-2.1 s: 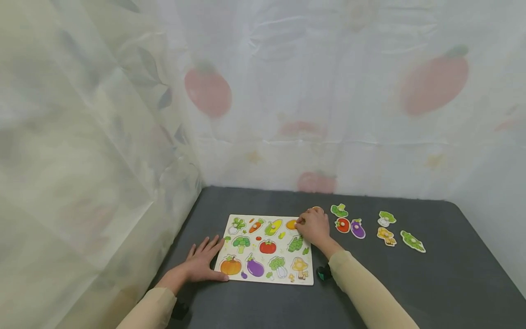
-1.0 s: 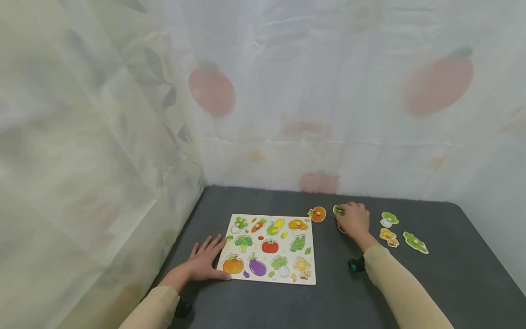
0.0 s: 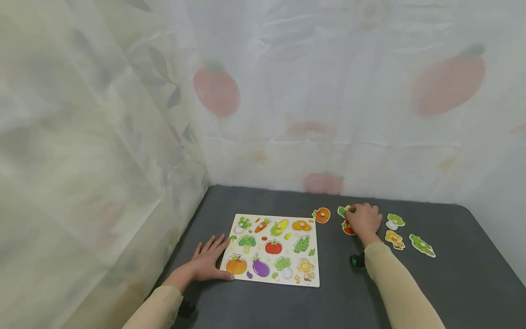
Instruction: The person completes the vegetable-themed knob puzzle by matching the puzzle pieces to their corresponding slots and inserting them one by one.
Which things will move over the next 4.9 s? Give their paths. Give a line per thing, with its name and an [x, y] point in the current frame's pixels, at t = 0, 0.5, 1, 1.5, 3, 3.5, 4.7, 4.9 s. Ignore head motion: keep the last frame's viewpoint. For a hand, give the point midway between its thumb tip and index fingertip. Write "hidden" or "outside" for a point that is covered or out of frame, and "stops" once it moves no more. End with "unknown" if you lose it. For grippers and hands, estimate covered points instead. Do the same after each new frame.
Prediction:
green broccoli puzzle piece: [345, 212] [345, 211] [343, 209] [338, 227] [344, 251] [344, 250] [313, 232] [292, 233]
right hand: [345, 211] [345, 212] [344, 210] [336, 228] [342, 254] [342, 254] [311, 234] [289, 234]

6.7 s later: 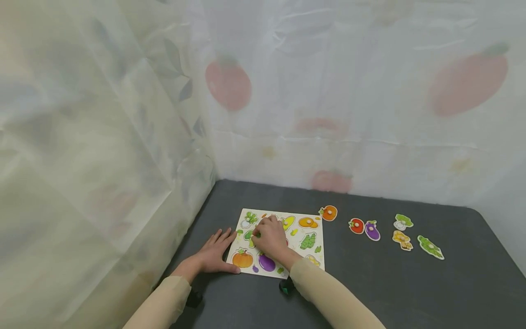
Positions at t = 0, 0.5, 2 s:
right hand: [247, 238] [247, 237] [289, 214]

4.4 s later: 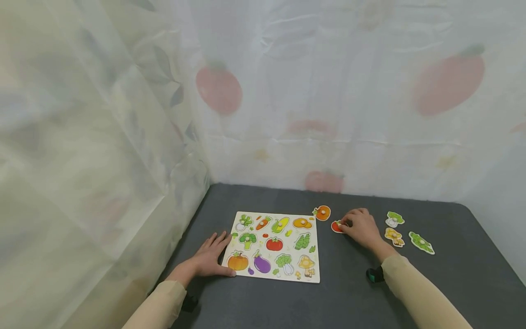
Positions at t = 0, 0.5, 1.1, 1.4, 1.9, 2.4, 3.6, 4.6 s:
red tomato puzzle piece: [339, 227] [338, 227] [324, 224] [303, 229] [283, 240] [275, 244] stops
right hand: [336, 227] [336, 227] [320, 224] [299, 230] [278, 241] [271, 245] [268, 245] [284, 228]

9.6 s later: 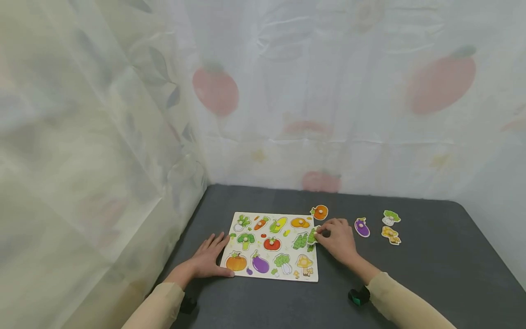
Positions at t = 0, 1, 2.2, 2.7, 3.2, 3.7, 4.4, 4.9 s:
green pea pod puzzle piece: [315, 235] [301, 241] stops
right hand: [311, 236] [297, 241] [296, 242] [313, 223] [318, 211] [317, 211] [321, 213] [322, 215]

